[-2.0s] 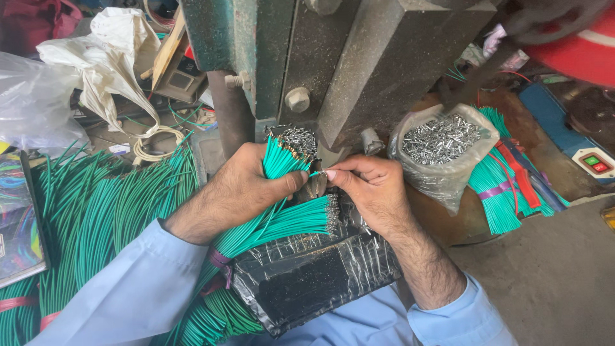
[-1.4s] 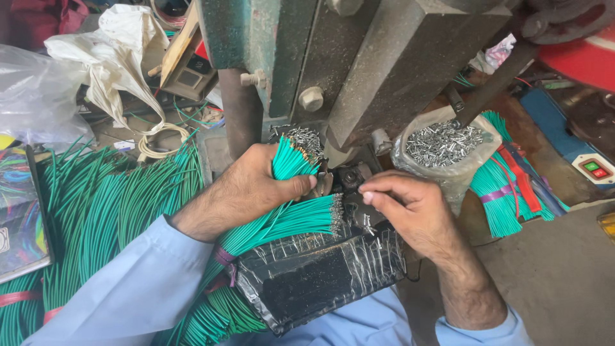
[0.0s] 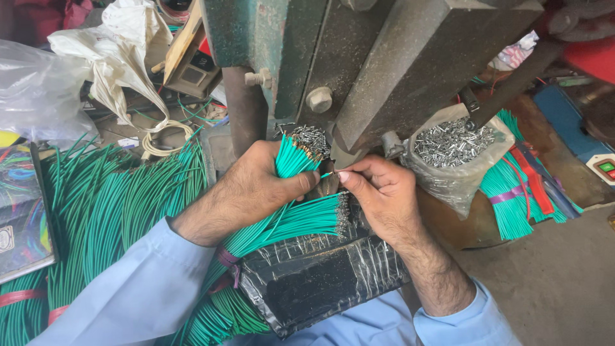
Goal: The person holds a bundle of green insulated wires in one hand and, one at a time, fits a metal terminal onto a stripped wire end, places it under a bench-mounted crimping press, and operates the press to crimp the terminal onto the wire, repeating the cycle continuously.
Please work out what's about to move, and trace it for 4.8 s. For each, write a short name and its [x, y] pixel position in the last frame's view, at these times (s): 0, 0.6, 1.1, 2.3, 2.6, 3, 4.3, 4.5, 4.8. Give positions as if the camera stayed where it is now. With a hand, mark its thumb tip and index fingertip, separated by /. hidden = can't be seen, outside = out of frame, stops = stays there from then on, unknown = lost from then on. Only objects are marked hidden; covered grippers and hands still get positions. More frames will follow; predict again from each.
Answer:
small metal terminal: hidden hidden hidden hidden [355, 178] [335, 175] hidden hidden hidden
small metal terminal: hidden hidden hidden hidden hidden hidden [377, 237] [376, 237] [364, 219]
left hand: [314, 181]/[314, 182] [314, 180]/[311, 186] [313, 183]/[309, 191] [319, 192]/[319, 193] [313, 190]/[316, 188] [309, 184]/[308, 187] [317, 189]/[319, 192] [321, 193]/[323, 193] [320, 195]/[321, 194]
right hand: [345, 176]/[343, 172] [345, 176]/[344, 173] [345, 176]/[345, 175] [382, 209]/[380, 203] [368, 188]/[363, 179] [345, 180]/[342, 174] [391, 228]/[385, 216] [381, 239]/[379, 229] [389, 226]/[389, 217]

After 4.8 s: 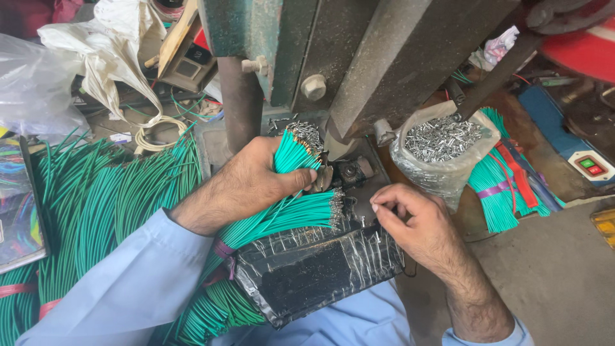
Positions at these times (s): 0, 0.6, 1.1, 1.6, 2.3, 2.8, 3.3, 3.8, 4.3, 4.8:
small metal terminal: [356, 203] [330, 164] [328, 162] [328, 163] hidden hidden hidden hidden hidden hidden
small metal terminal: hidden hidden hidden hidden [363, 217] [359, 204] [333, 166] [328, 164] stops
left hand: [313, 178]/[314, 178] [303, 171]/[303, 171] [308, 168]/[307, 171] [309, 169]/[309, 171] [314, 177]/[313, 181] [307, 175]/[305, 179] stops
right hand: [380, 211]/[379, 203] [343, 169]/[339, 158] [337, 167]/[334, 161] [335, 166]/[332, 162] [367, 226]/[368, 211] [367, 214]/[367, 206] [349, 172]/[343, 161] [338, 168]/[335, 163] stops

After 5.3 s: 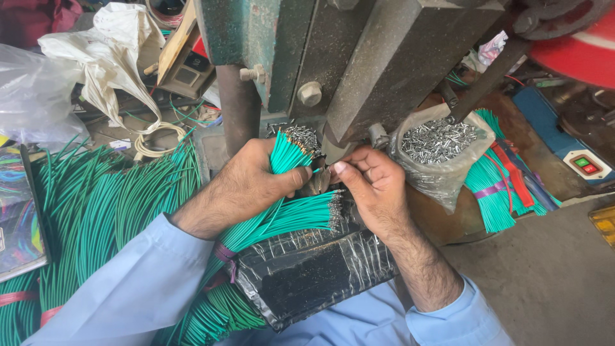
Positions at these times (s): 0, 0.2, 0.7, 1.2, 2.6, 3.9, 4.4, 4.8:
right hand: [340, 165]/[338, 167] [340, 165]/[338, 167] [339, 167]/[337, 166] [340, 167]/[339, 168] [342, 168]/[342, 166] [367, 186]/[359, 177] [379, 244]/[379, 232] [381, 246]/[380, 235]

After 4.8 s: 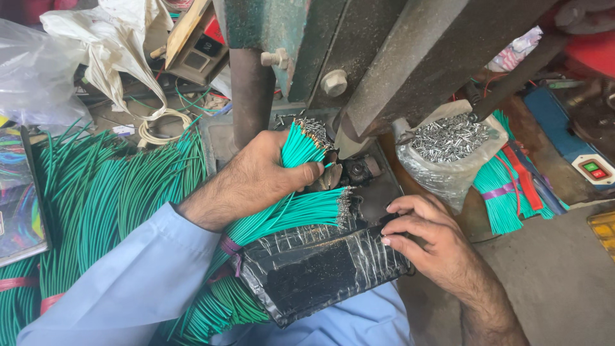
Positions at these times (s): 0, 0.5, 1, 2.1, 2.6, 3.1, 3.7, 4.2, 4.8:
small metal terminal: hidden [357, 164] [337, 161] hidden hidden hidden hidden hidden hidden
pinch of metal terminals: hidden hidden hidden hidden hidden [407, 187] [381, 222] stops
right hand: [389, 242]/[389, 231] [364, 169]/[360, 162] [345, 163]/[344, 161] [390, 168]/[387, 157] [451, 140]/[448, 133] [413, 186]/[408, 179] [397, 199]/[389, 192] [357, 164]/[352, 154] [345, 163]/[343, 160]

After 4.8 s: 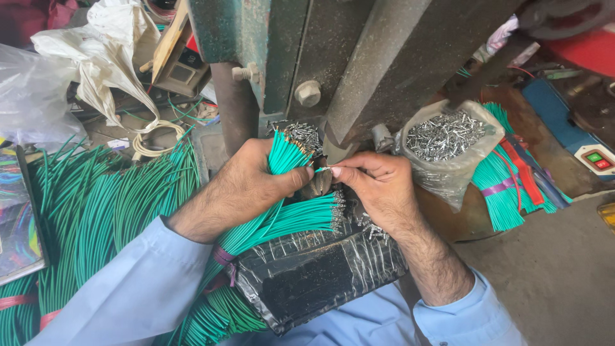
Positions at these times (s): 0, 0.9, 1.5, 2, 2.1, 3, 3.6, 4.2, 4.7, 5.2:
small metal terminal: [327, 168] [339, 185] hidden hidden hidden hidden hidden hidden hidden hidden
left hand: [309, 175]/[308, 176] [317, 185]/[316, 182] [312, 185]/[310, 185] [312, 172]/[310, 176] [313, 172]/[310, 177] [314, 174]/[309, 181] [317, 185]/[314, 189] [302, 177]/[304, 181] stops
right hand: [337, 172]/[335, 169] [379, 199]/[375, 196] [342, 171]/[340, 167] [337, 170]/[335, 168] [337, 170]/[335, 169] [339, 178]/[335, 171] [368, 212]/[366, 205] [337, 171]/[334, 165] stops

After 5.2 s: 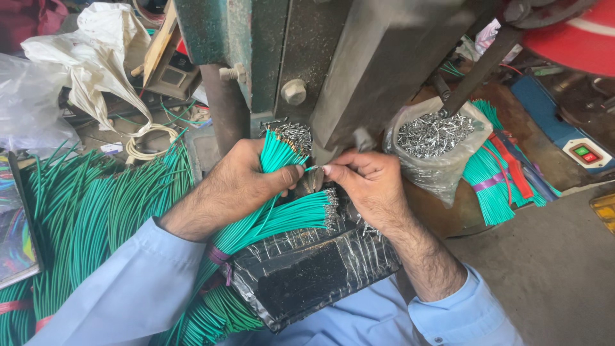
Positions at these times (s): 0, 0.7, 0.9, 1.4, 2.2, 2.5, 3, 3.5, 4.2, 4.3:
small metal terminal: [320, 166] [332, 185] hidden hidden hidden hidden hidden hidden hidden hidden
small metal terminal: hidden hidden hidden hidden [319, 166] [319, 166] [320, 165] [334, 177] hidden hidden
right hand: [328, 169]/[325, 165] [364, 205]/[361, 200] [374, 199]/[368, 192] [369, 199]/[362, 189] [330, 167]/[329, 165] [329, 168]/[327, 165] [328, 168]/[326, 166] [348, 182]/[341, 175] [366, 181]/[360, 174] [363, 177]/[359, 169]

